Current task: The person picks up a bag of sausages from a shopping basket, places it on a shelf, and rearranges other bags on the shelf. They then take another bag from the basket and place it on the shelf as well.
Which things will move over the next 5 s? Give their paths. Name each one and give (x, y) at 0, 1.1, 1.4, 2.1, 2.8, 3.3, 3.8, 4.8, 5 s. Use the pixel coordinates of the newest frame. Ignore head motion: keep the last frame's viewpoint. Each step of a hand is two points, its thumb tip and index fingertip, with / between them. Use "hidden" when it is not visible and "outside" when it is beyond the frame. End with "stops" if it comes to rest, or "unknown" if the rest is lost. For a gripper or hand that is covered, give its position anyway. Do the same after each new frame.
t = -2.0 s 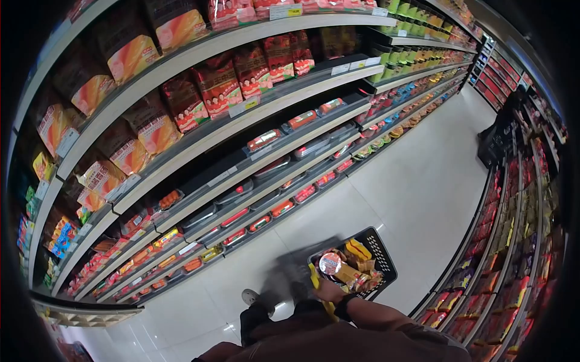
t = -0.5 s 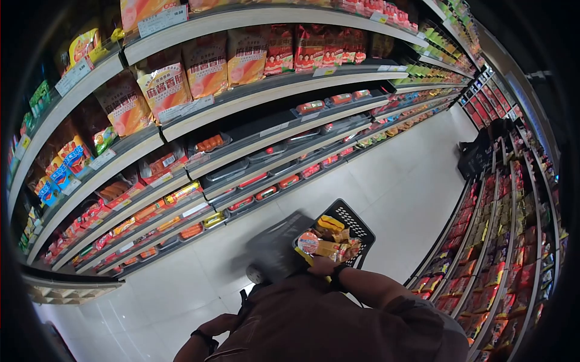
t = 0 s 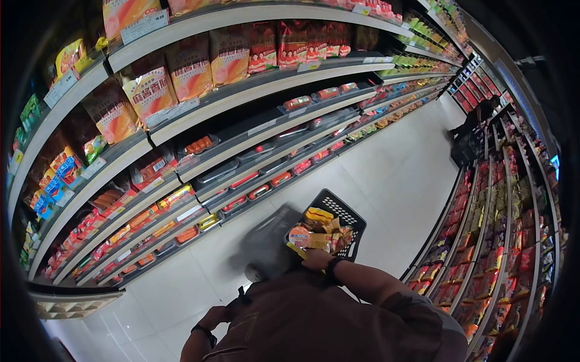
black shopping basket with yellow handle: (326, 231) (317, 216) (313, 218) stops
yellow-orange sausage bag with red logo: hidden (334, 211) (334, 211) (333, 204) (329, 207) (331, 201) (332, 206) (258, 268) (245, 284)
left hand: (230, 312)/(231, 315) (208, 280)/(212, 284) (229, 242)/(234, 244) (290, 355)/(286, 357) (300, 360)/(297, 360) (308, 355)/(304, 355) (255, 345)/(257, 346) (253, 276)/(238, 253) (254, 289)/(253, 276)
right hand: (303, 263)/(307, 256) (315, 248)/(319, 247) (345, 234)/(347, 238) (330, 214)/(334, 211) (325, 215)/(327, 218) (327, 204)/(331, 216) (336, 208)/(334, 209) (283, 264)/(276, 262) (260, 275)/(253, 273)

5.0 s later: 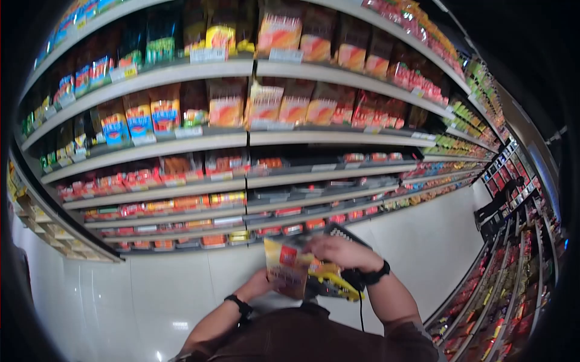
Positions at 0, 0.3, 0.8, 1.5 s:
yellow-orange sausage bag with red logo: (288, 268) (270, 257) (287, 232) (355, 137)
left hand: (284, 285)/(286, 275) (271, 278)/(270, 266) (286, 247)/(282, 239) (262, 248)/(263, 248)
right hand: (315, 251)/(306, 253) (302, 234)/(294, 227) (300, 253)/(291, 241) (355, 157)/(352, 140)

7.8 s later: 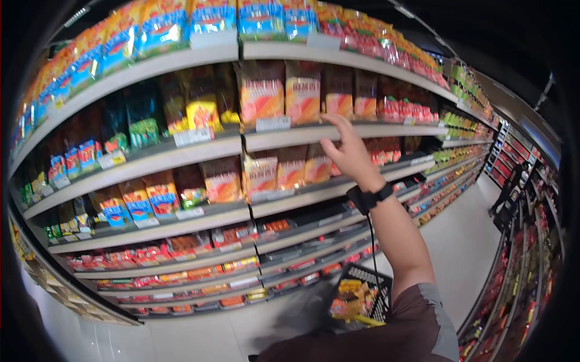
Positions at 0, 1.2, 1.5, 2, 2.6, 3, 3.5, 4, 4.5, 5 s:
black shopping basket with yellow handle: (361, 297) (382, 281) (384, 279) (384, 287) (376, 312) (375, 317) (377, 318) (373, 324) (374, 322) (381, 311)

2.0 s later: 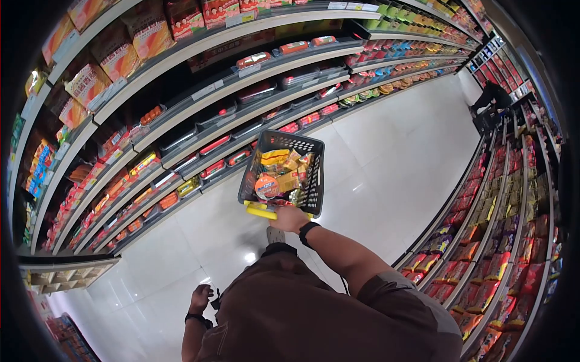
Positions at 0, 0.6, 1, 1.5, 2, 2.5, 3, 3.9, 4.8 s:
black shopping basket with yellow handle: (283, 175) (274, 210) (273, 217) (273, 219) (260, 230) (263, 227) (277, 210) (278, 214) (267, 224)
left hand: (207, 287)/(209, 286) (198, 331)/(199, 328) (195, 320)/(197, 318) (196, 323)/(197, 321) (198, 325)/(200, 323) (210, 323)/(212, 322) (223, 290)/(225, 288) (267, 252)/(265, 250) (267, 255)/(266, 250)
right hand: (271, 222)/(278, 218) (266, 267)/(271, 261) (270, 276)/(276, 270) (269, 271)/(275, 265) (266, 264)/(274, 258) (267, 263)/(274, 256) (271, 263)/(274, 256) (529, 281)/(518, 266) unknown

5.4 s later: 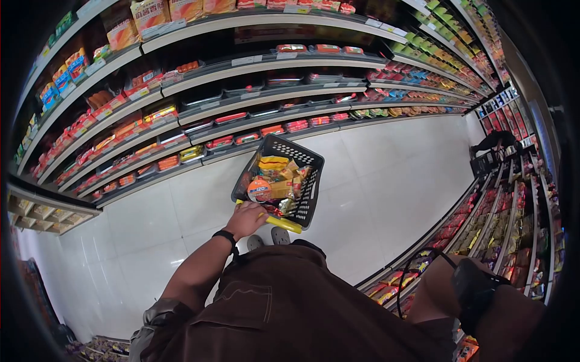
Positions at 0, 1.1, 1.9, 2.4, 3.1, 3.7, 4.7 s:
black shopping basket with yellow handle: (278, 182) (285, 181) (300, 152) (294, 152) (283, 160) (286, 154) (346, 118)
yellow-orange sausage bag with red logo: (300, 177) (300, 177) (300, 177) (300, 177) (304, 175) (305, 174) (345, 155)
left hand: (266, 218)/(264, 214) (267, 219)/(263, 217) (267, 203)/(267, 205) (267, 205)/(266, 206) (269, 205)/(265, 209) (268, 204)/(266, 206) (355, 168)/(349, 154)

